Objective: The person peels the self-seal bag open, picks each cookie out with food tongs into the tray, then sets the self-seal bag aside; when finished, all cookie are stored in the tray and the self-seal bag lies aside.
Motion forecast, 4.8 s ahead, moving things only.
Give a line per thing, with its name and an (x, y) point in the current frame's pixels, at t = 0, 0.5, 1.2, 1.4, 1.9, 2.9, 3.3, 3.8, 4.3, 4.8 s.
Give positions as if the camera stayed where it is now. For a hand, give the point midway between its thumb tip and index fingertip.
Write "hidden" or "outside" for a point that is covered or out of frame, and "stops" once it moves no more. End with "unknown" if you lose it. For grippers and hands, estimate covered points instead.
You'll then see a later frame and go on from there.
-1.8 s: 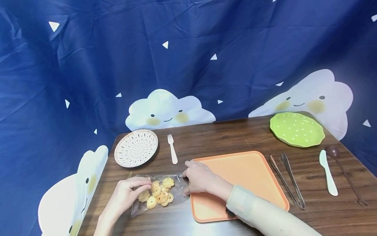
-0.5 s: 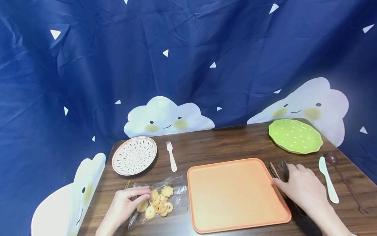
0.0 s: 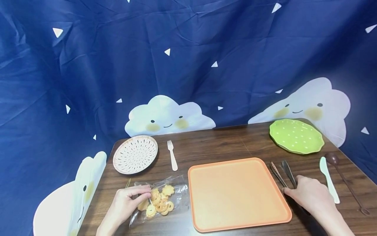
metal food tongs: (289, 185) (262, 168) (195, 185) (186, 187) (183, 188) (219, 177) (225, 184) (227, 180) (226, 176) (198, 183)
star-shaped flower cookie: (168, 190) (168, 190) (168, 190) (168, 190) (169, 190) (200, 178) (206, 184) (206, 180) (206, 181) hidden
right hand: (293, 189) (268, 172) (204, 184) (196, 187) (194, 186) (225, 179) (234, 187) (234, 182) (233, 178) (205, 183)

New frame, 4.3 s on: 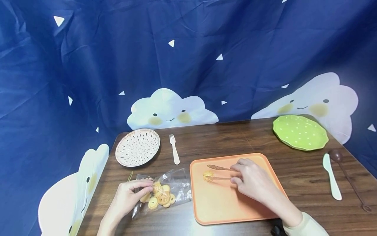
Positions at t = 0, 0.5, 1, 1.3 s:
metal food tongs: (230, 174) (201, 180) (184, 186) (183, 189)
right hand: (235, 173) (207, 178) (191, 183) (190, 188)

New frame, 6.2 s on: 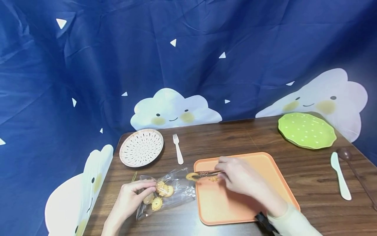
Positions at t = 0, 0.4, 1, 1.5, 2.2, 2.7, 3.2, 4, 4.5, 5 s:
metal food tongs: (218, 173) (237, 170) (233, 179) (235, 179) (201, 179) (183, 186) (180, 187) (182, 183) (196, 177) (231, 169)
pretzel-shaped cookie: (193, 176) (212, 173) (213, 187) stops
swirl cookie: (162, 189) (162, 189) (162, 189) (162, 189) (162, 189) (162, 189) (163, 187) (163, 184) (175, 181) (211, 172)
scalloped cookie with dark dot: hidden hidden hidden hidden hidden hidden hidden (168, 183) (180, 179) (215, 171)
right hand: (224, 175) (242, 170) (243, 179) (239, 177) (207, 179) (187, 187) (186, 190) (188, 185) (203, 177) (239, 169)

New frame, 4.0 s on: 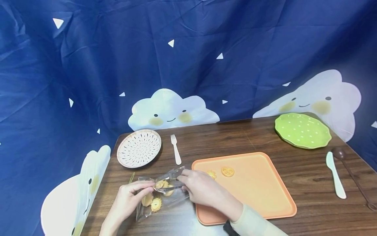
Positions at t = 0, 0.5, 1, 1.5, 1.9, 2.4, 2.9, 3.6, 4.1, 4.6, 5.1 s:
metal food tongs: (180, 183) (194, 178) (228, 169) (241, 175) (242, 177) (244, 179) (247, 177) (220, 174) (196, 180) (191, 179) (186, 182)
swirl cookie: (161, 185) (173, 181) (209, 172) (222, 180) (223, 182) (224, 183) (223, 184) (223, 184) hidden hidden hidden
scalloped cookie with dark dot: (166, 184) (178, 180) (213, 171) (226, 179) (227, 181) (229, 182) stops
right hand: (186, 185) (201, 177) (236, 169) (249, 172) (251, 174) (256, 178) (258, 176) (225, 172) (204, 175) (199, 175) (192, 181)

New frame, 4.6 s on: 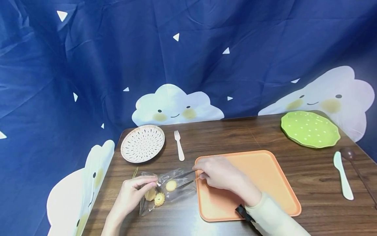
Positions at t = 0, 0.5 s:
right hand: (202, 173) (195, 178)

